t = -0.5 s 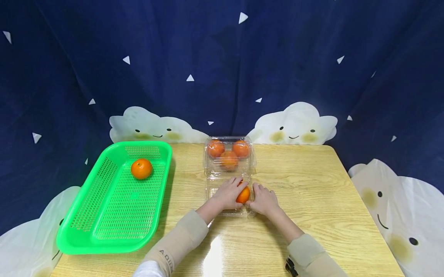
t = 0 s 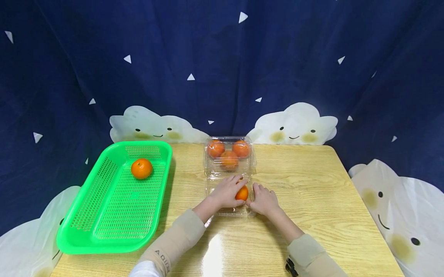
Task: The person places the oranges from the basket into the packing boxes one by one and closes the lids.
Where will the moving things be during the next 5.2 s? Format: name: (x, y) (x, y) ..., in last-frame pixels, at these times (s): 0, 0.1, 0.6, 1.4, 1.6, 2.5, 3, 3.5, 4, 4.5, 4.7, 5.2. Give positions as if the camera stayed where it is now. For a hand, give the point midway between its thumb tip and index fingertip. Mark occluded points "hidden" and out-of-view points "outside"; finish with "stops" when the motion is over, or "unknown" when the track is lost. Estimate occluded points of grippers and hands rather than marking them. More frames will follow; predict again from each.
left hand: (248, 190) (248, 188) (240, 171) (215, 149) (207, 146) (176, 140) (161, 144) (151, 154) (148, 160) (149, 162) stops

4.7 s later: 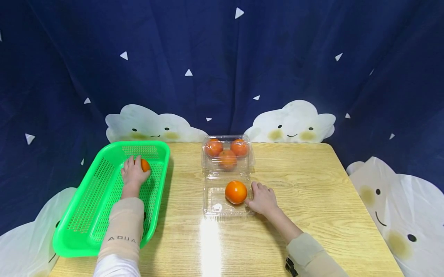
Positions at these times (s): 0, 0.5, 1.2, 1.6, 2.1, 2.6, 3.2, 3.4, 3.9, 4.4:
orange: (141, 167) (141, 168) (142, 170) (142, 170) (144, 167) (146, 159) (153, 149) (156, 148) (168, 145) (182, 145)
left hand: (146, 163) (146, 165) (147, 166) (148, 167) (149, 163) (151, 155) (158, 147) (160, 146) (171, 144) (185, 146)

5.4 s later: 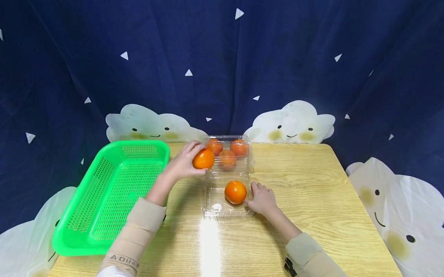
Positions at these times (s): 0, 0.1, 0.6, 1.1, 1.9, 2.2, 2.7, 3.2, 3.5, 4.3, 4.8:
orange: (203, 159) (205, 161) (214, 174) (218, 184) (220, 194) (220, 195) (219, 198) stops
left hand: (209, 159) (210, 161) (219, 173) (224, 184) (226, 193) (225, 195) (225, 197) (225, 200) (225, 200) (226, 199) (225, 192)

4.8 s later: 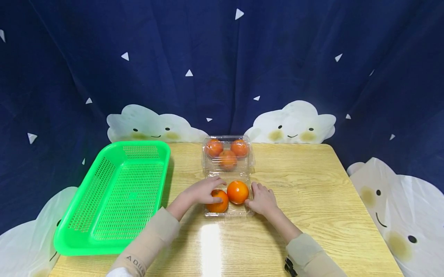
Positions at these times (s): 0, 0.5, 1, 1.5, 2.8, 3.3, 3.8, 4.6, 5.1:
left hand: (226, 192) (216, 167) (205, 150) (203, 145) (211, 144) (213, 145) (212, 152) (213, 161) (214, 167)

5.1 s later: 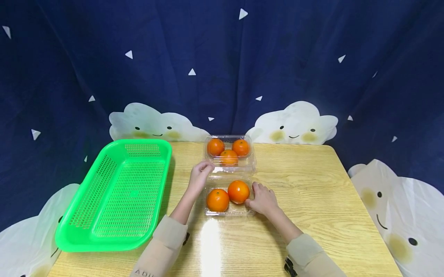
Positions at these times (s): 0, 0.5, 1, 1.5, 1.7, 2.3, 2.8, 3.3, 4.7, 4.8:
left hand: (216, 166) (217, 171) (217, 174) (216, 179) (216, 181) (217, 190) (217, 195) (217, 199) (211, 202) (210, 201)
right hand: (251, 192) (252, 194) (259, 173) (252, 177) (252, 179) (251, 186) (251, 191) (251, 195) (255, 200) (256, 200)

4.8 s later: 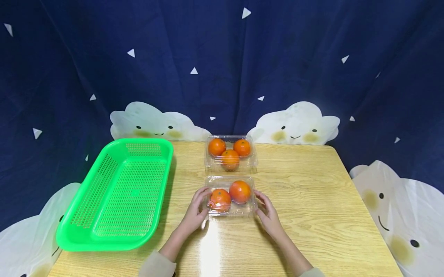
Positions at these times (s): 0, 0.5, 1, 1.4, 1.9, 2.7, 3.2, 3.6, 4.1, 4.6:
left hand: (211, 201) (209, 210) (210, 214) (210, 213) (209, 211) (214, 201) (221, 204) (221, 202) (222, 196) unknown
right hand: (257, 200) (256, 208) (255, 213) (255, 212) (255, 212) (253, 203) (249, 203) (249, 202) (249, 197) unknown

